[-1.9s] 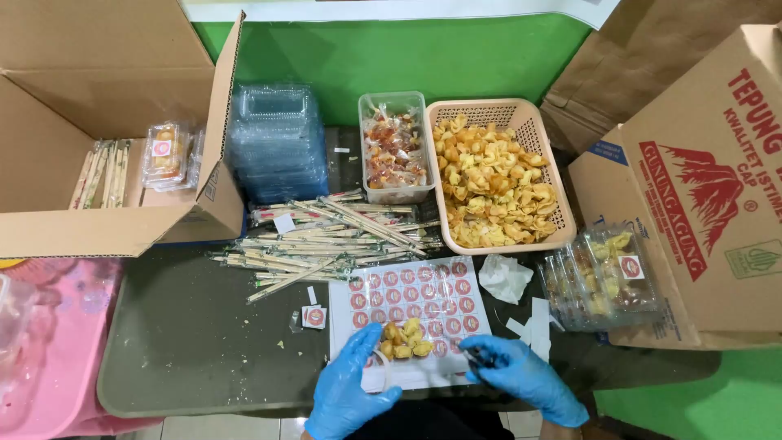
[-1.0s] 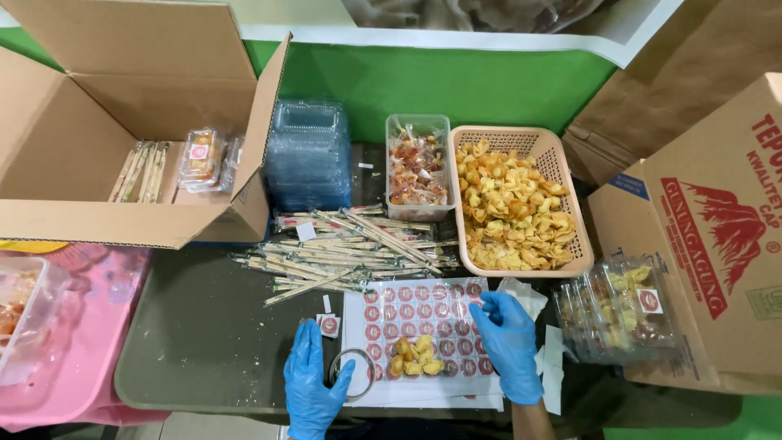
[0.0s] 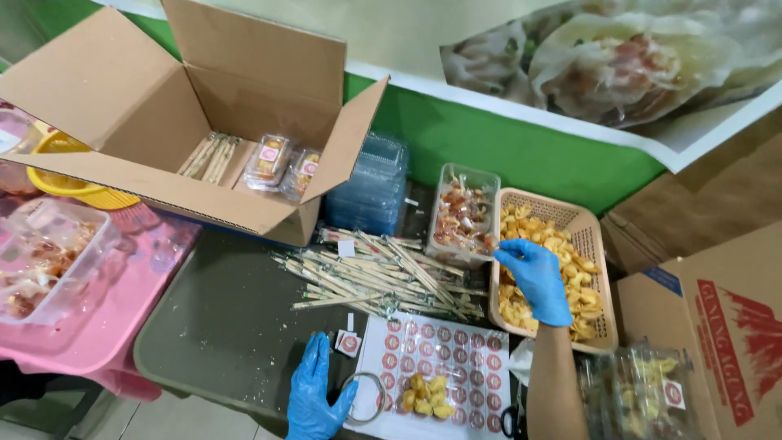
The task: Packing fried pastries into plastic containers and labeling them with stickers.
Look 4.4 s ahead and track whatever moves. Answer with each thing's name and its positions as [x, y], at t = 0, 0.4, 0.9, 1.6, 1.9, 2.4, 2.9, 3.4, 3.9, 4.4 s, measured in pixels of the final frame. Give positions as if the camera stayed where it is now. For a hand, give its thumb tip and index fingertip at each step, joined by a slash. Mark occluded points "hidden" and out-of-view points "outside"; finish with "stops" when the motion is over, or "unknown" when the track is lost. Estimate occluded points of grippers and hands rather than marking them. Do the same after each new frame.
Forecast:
small red sauce packet: [487, 244] [467, 401] [465, 384] stops
left hand: [356, 379]/[321, 336] [359, 381]/[328, 337] [361, 383]/[337, 339] outside/[473, 415] outside/[471, 438] outside/[467, 434] [441, 378]/[443, 364] [432, 330]/[437, 312] [435, 330]/[447, 312] [420, 326]/[447, 305]
right hand: [497, 251]/[498, 245] [475, 405]/[472, 415] [483, 389]/[485, 374] [475, 439]/[464, 389] [470, 426]/[463, 397] [468, 438]/[455, 432] [487, 430]/[482, 434] [495, 429]/[493, 436] stops

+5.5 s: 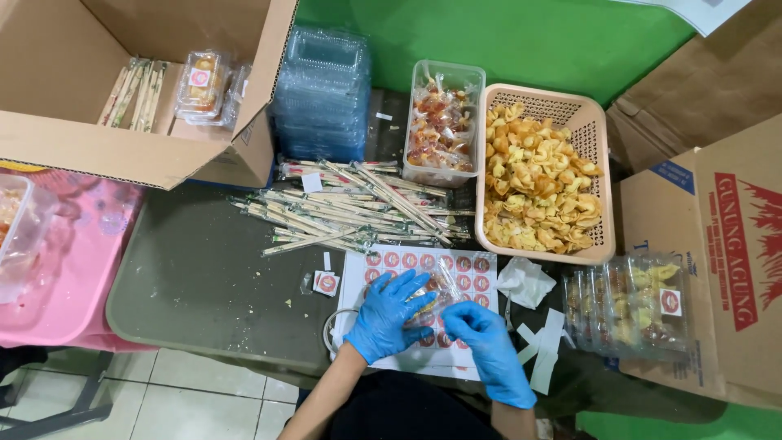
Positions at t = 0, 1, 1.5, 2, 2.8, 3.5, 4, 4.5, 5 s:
left hand: [433, 332]/[436, 294] [425, 323]/[434, 295] [422, 317]/[434, 308] [409, 309]/[426, 312] [432, 327]/[434, 313] [419, 311]/[422, 305] [417, 338]/[401, 281] [332, 288]/[315, 275] [328, 286]/[321, 293]
right hand: [446, 318]/[443, 319] [434, 318]/[430, 331] [434, 321]/[430, 330] [450, 316]/[435, 322] [441, 316]/[444, 331] [438, 319]/[445, 335] [443, 336]/[447, 353] [453, 333]/[459, 352] [458, 328]/[460, 354]

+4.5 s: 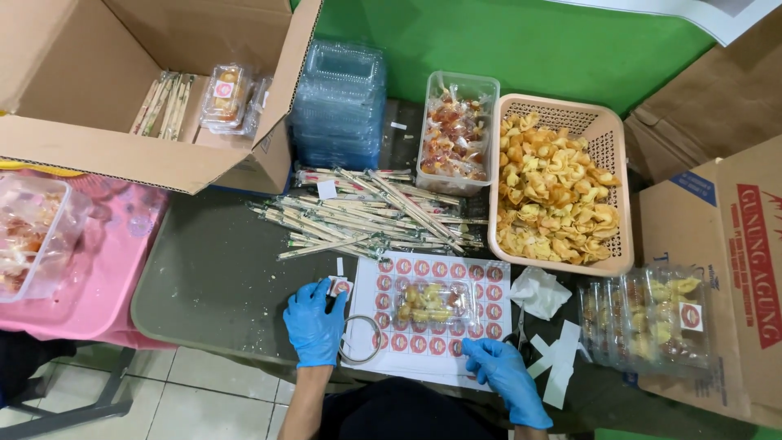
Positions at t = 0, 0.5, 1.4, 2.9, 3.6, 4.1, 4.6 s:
square sticker with red logo: hidden hidden hidden [332, 282] [332, 285] [396, 305] [439, 316]
left hand: [344, 293]/[327, 280] [340, 291]/[333, 297] [323, 287]/[325, 283] [320, 286]/[323, 279] [324, 286]/[325, 295] [384, 305]/[384, 312] [425, 319]/[422, 313]
right hand: [463, 341]/[469, 360] [468, 336]/[470, 362] [469, 337]/[463, 356] [470, 338]/[463, 354] [470, 339]/[461, 353] [461, 339]/[454, 349] [447, 317]/[451, 305]

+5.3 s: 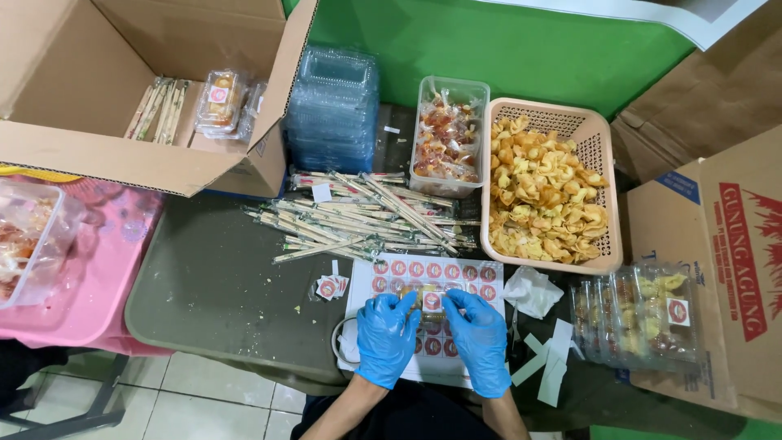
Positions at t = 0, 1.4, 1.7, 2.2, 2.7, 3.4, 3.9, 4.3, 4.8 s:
thin tape roll: [352, 341] [421, 372] [427, 367] [435, 377] [434, 384] [434, 384] [434, 385] [433, 382] [430, 379]
left hand: [414, 312]/[411, 293] [409, 346]/[412, 328] [416, 343]/[413, 328] [430, 351]/[429, 335] [428, 350]/[432, 345] [431, 350]/[432, 350] [433, 350]/[422, 367] [430, 350]/[433, 350] [428, 349]/[429, 341]
right hand: [446, 302]/[448, 292] [428, 344]/[425, 329] [437, 346]/[440, 329] [442, 351]/[450, 323] [438, 354]/[455, 333] [440, 354]/[458, 324] [438, 357]/[456, 345] [451, 355]/[438, 344] [459, 361]/[450, 352]

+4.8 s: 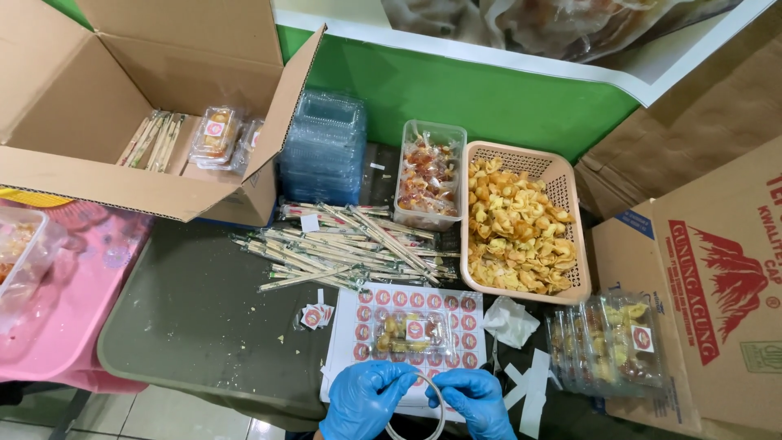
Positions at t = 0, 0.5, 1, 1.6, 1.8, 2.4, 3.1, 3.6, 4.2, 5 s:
black-handled scissors: [494, 363] [494, 363] [494, 363] [494, 363] [494, 363] [495, 366] [496, 410] [470, 421] [479, 402] [487, 368]
thin tape roll: [414, 407] [423, 401] [430, 413] [416, 416] [417, 415] [410, 401] [412, 403] [421, 415] [390, 403] [352, 372]
left hand: [412, 376]/[413, 368] [447, 427]/[443, 355] [446, 428]/[451, 391] [433, 434]/[443, 388] [433, 433]/[443, 387] [431, 414]/[433, 354] [435, 416]/[433, 349] [438, 437]/[445, 372] [407, 424]/[407, 349] [380, 391]/[351, 328]
right hand: [442, 388]/[433, 379] [433, 376]/[431, 377] [456, 371]/[452, 373] [451, 365]/[448, 371] [464, 359]/[457, 356] [488, 373]/[496, 371] [486, 425]/[475, 391] [466, 439]/[446, 416] [474, 422]/[460, 385] [485, 368]/[494, 367]

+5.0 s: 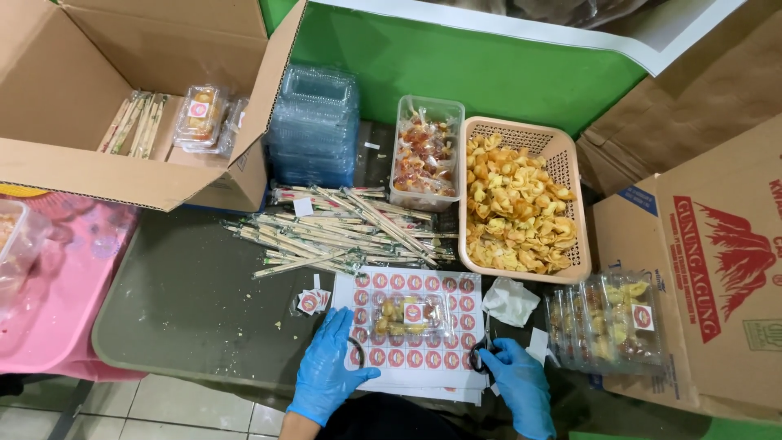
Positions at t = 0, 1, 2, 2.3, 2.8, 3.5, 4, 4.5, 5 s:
left hand: [378, 373]/[347, 312] [390, 389]/[414, 357] [411, 382]/[423, 375] [412, 377]/[422, 370] [405, 380]/[415, 372] [405, 366]/[416, 359] [405, 360]/[412, 359] [407, 359]/[406, 350] [407, 356]/[405, 353]
right hand: [482, 349]/[491, 347] [418, 377]/[421, 346] [431, 370]/[434, 361] [427, 369]/[438, 357] [448, 358]/[438, 336] [428, 361]/[427, 348] [424, 369]/[425, 329] [427, 360]/[432, 345] [437, 362]/[440, 358]

